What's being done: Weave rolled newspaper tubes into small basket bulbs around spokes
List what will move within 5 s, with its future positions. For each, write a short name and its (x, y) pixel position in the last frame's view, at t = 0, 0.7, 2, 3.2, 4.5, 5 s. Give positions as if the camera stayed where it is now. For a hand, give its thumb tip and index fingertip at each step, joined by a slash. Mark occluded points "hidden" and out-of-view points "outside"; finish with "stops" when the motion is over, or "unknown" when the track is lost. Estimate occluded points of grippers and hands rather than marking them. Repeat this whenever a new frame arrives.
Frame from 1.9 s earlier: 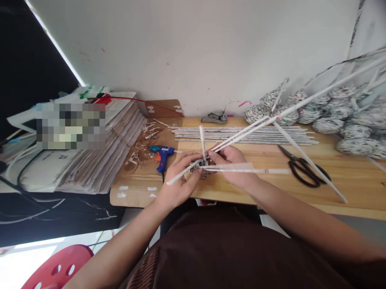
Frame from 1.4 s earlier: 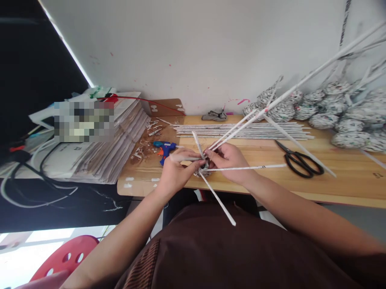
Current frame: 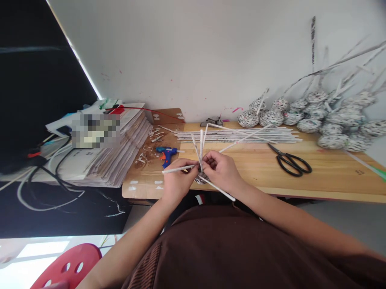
left hand: (196, 165)/(198, 165) (198, 170)/(205, 170) (198, 169)/(198, 170) (198, 168)/(200, 168) (202, 169)/(208, 170) (200, 170)/(207, 168)
right hand: (201, 163)/(203, 165) (199, 164)/(204, 165) (205, 165)/(206, 169) (202, 166)/(205, 165) (202, 165)/(205, 166) (208, 172)/(201, 165)

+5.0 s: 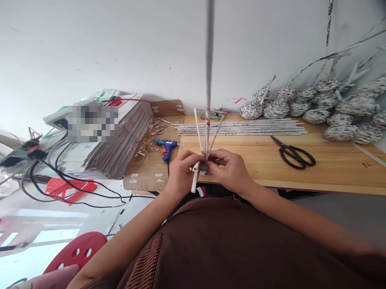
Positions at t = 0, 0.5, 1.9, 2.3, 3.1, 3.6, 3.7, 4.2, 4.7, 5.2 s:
left hand: (200, 163)/(207, 160) (202, 160)/(196, 151) (201, 159)/(201, 160) (202, 156)/(201, 157) (205, 162)/(207, 162) (205, 160)/(203, 158) (206, 161)/(203, 156) (204, 160)/(205, 159) (204, 161)/(210, 163) (207, 163)/(208, 162)
right hand: (208, 165)/(201, 157) (208, 162)/(203, 153) (204, 156)/(206, 158) (207, 162)/(204, 158) (206, 154)/(208, 157) (208, 153)/(206, 157) (206, 155)/(204, 158) (210, 155)/(207, 155) (210, 155)/(210, 156) (209, 160)/(206, 156)

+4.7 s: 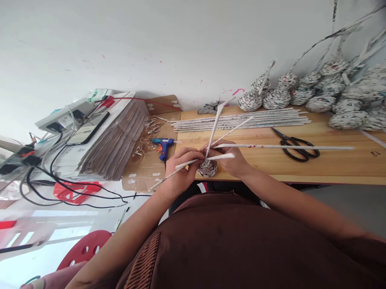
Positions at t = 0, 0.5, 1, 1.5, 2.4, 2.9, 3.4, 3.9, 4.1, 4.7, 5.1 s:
woven newspaper bulb with tube spokes: (207, 166) (207, 168) (207, 170) (207, 170) (205, 160) stops
left hand: (200, 159)/(206, 160) (203, 160)/(204, 160) (206, 163)/(207, 158) (204, 159)/(199, 159) (197, 157)/(198, 159) (196, 157)/(195, 160) (196, 159)/(196, 160) (198, 160)/(198, 162) (200, 160)/(199, 161) (198, 156)/(198, 160) (199, 155)/(202, 155)
right hand: (205, 152)/(206, 153) (204, 157)/(202, 154) (202, 162)/(205, 151) (203, 154)/(205, 155) (203, 152)/(205, 152) (201, 155)/(203, 153) (201, 152)/(205, 155) (201, 149)/(207, 153) (201, 152)/(211, 159) (204, 154)/(202, 150) (205, 152)/(206, 150)

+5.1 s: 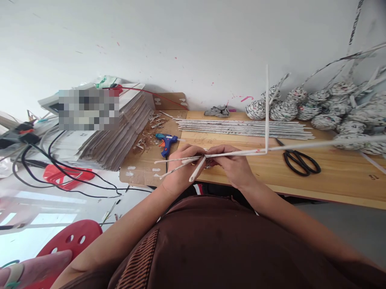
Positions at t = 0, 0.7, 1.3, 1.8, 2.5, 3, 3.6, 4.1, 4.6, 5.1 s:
woven newspaper bulb with tube spokes: (207, 161) (204, 161) (204, 160) (201, 160) (208, 163) (211, 166) (213, 168) (209, 170) stops
left hand: (204, 156)/(206, 156) (194, 152)/(199, 151) (196, 152)/(198, 152) (197, 151)/(197, 152) (202, 155)/(208, 155) (207, 160)/(210, 157) (209, 160)/(209, 160) (202, 163)/(201, 157) (205, 167)/(201, 165) (206, 169)/(201, 168)
right hand: (211, 153)/(211, 152) (271, 111)/(253, 121) (207, 152)/(205, 149) (204, 149)/(203, 149) (213, 141)/(211, 147) (209, 148)/(213, 151) (206, 151)/(210, 152) (212, 163)/(202, 157) (214, 163)/(210, 164) (216, 162)/(215, 166)

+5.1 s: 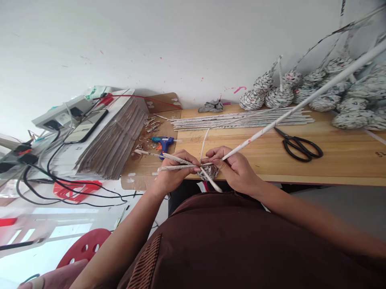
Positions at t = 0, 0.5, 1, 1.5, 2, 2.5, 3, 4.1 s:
left hand: (203, 167)/(198, 167) (203, 164)/(202, 164) (203, 162)/(201, 163) (205, 166)/(207, 159) (206, 169)/(208, 163) (200, 168)/(206, 164) (203, 167)/(198, 167) (198, 161)/(199, 161)
right hand: (212, 160)/(211, 164) (205, 160)/(205, 158) (207, 162)/(205, 163) (206, 160)/(208, 163) (206, 164)/(208, 162) (207, 164)/(208, 162) (206, 165)/(206, 164) (210, 163)/(208, 161)

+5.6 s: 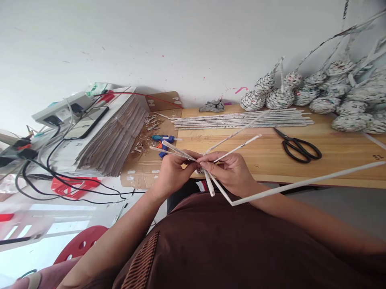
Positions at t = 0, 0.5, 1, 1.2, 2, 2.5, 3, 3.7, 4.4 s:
left hand: (201, 163)/(203, 163) (203, 164)/(203, 165) (201, 161)/(201, 163) (200, 163)/(201, 164) (198, 159)/(197, 161) (199, 158)/(196, 160) (197, 156)/(194, 156) (197, 155)/(196, 153) (199, 160)/(196, 154)
right hand: (200, 162)/(197, 163) (212, 154)/(207, 156) (211, 154)/(211, 156) (207, 155)/(209, 160) (204, 161)/(206, 160) (205, 152)/(203, 160) (201, 162)/(201, 159) (203, 158)/(199, 155) (198, 154)/(200, 157)

